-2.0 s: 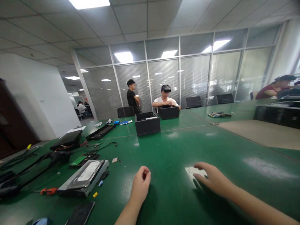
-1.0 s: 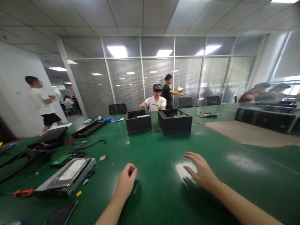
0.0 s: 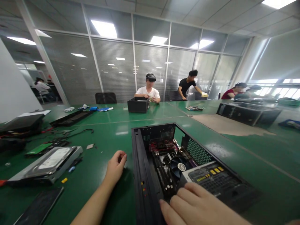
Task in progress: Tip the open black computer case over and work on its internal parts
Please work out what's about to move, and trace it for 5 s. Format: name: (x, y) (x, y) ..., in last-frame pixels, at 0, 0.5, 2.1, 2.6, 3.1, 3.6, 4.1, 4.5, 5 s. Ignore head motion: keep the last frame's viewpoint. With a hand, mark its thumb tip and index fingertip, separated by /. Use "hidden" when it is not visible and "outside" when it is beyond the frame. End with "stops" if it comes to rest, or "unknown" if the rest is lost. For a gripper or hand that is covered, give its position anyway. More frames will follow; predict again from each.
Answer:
open black computer case with red card and dark fan: (183, 178) (183, 174) (183, 174) (157, 155) (132, 107) stops
open black computer case with turquoise fan: (138, 105) (138, 105) (138, 105) (138, 105) (138, 105) (138, 105) (138, 105) (176, 125) (179, 134)
left hand: (127, 155)/(126, 158) (127, 155)/(126, 157) (129, 156)/(128, 158) (102, 153)/(104, 154) (112, 151)/(115, 154) (122, 152)/(122, 155) stops
right hand: outside/(160, 224) (165, 148)/(161, 142) (176, 163)/(168, 150) (182, 173)/(159, 145) (144, 137)/(141, 131) (173, 151)/(172, 145) (172, 149)/(171, 143) (168, 139)/(171, 124) (177, 140)/(177, 126)

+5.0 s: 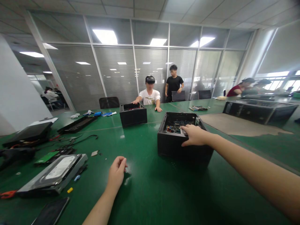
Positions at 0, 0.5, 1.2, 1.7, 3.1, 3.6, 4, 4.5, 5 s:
open black computer case with turquoise fan: (184, 139) (193, 189) (194, 187) (194, 187) hidden (135, 116) stops
left hand: (127, 159)/(127, 162) (129, 161)/(129, 164) (130, 160)/(130, 164) (131, 161)/(130, 164) (98, 163)/(103, 162) (112, 160)/(114, 162) (122, 160)/(122, 162) (125, 161)/(124, 162) (126, 161)/(126, 162)
right hand: (183, 145)/(181, 129) outside/(192, 205) (174, 146)/(171, 146) (168, 143)/(168, 142) unknown

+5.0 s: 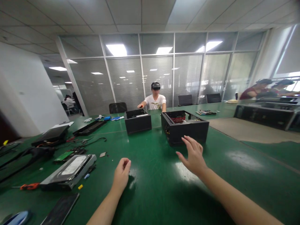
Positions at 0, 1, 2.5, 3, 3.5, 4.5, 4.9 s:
open black computer case with red card and dark fan: (184, 127) (174, 194) (192, 198) (192, 198) (183, 187) (155, 113) (155, 113)
left hand: (131, 162)/(131, 164) (131, 162)/(134, 160) (134, 161)/(136, 161) (134, 160)/(135, 161) (121, 159)/(121, 160) (122, 161)/(121, 161) (126, 162)/(125, 162)
right hand: (179, 151)/(183, 139) (164, 207)/(157, 188) (168, 149)/(168, 147) (166, 150)/(167, 146) outside/(194, 194) (160, 156)/(160, 150) (177, 148)/(179, 142)

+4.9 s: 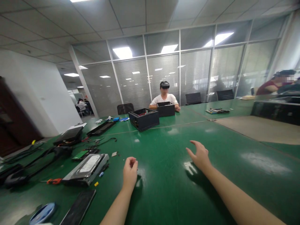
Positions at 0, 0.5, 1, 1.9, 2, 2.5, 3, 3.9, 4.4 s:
open black computer case with turquoise fan: (165, 109) (192, 126) (193, 131) (213, 190) (213, 190) (213, 190) (213, 190) (213, 190) (195, 182)
left hand: (137, 161)/(136, 160) (141, 161)/(140, 160) (144, 164)/(144, 161) (145, 163)/(144, 160) (145, 163)/(144, 160) (145, 163)/(144, 159) (146, 164)/(145, 159) (145, 163)/(143, 158) (126, 160)/(127, 158)
right hand: (188, 148)/(190, 141) (189, 132)/(192, 124) (185, 140)/(188, 133) (178, 146)/(178, 140) (180, 150)/(179, 143) (178, 142)/(177, 143) (175, 144)/(173, 144) (182, 157)/(175, 146) outside/(194, 179)

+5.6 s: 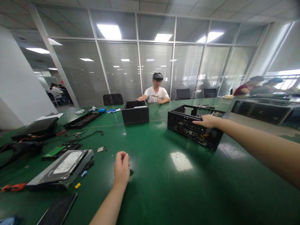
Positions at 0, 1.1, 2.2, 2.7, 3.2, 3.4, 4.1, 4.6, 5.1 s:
open black computer case with red card and dark fan: (195, 127) (204, 195) (212, 197) (208, 195) (178, 171) (148, 131) (162, 103) stops
open black computer case with turquoise fan: (135, 112) (135, 112) (135, 112) (135, 112) (135, 112) (135, 112) (135, 112) (135, 112) (192, 125)
left hand: (128, 155)/(129, 157) (140, 169)/(136, 154) (155, 202)/(164, 175) (155, 206)/(163, 176) (111, 167)/(115, 154) (98, 162)/(102, 157) (133, 159)/(132, 158) (136, 160)/(134, 159) (137, 161)/(136, 160)
right hand: (193, 122)/(202, 123) (190, 152)/(186, 147) (186, 146)/(184, 145) unknown

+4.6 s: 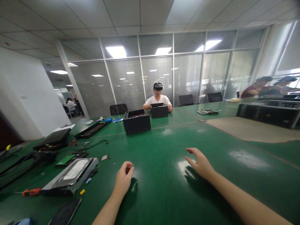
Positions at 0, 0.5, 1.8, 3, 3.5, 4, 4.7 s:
open black computer case with turquoise fan: (159, 111) (187, 133) (200, 193) (200, 193) (200, 193) (166, 154) (138, 122)
left hand: (134, 168)/(133, 167) (135, 168)/(135, 168) (138, 169)/(137, 166) (139, 169)/(139, 166) (137, 169)/(136, 166) (118, 163)/(116, 165) (128, 163)/(127, 165)
right hand: (188, 158)/(186, 151) (183, 142)/(186, 132) (172, 151)/(171, 147) (170, 148)/(169, 149) (205, 198)/(187, 170) unknown

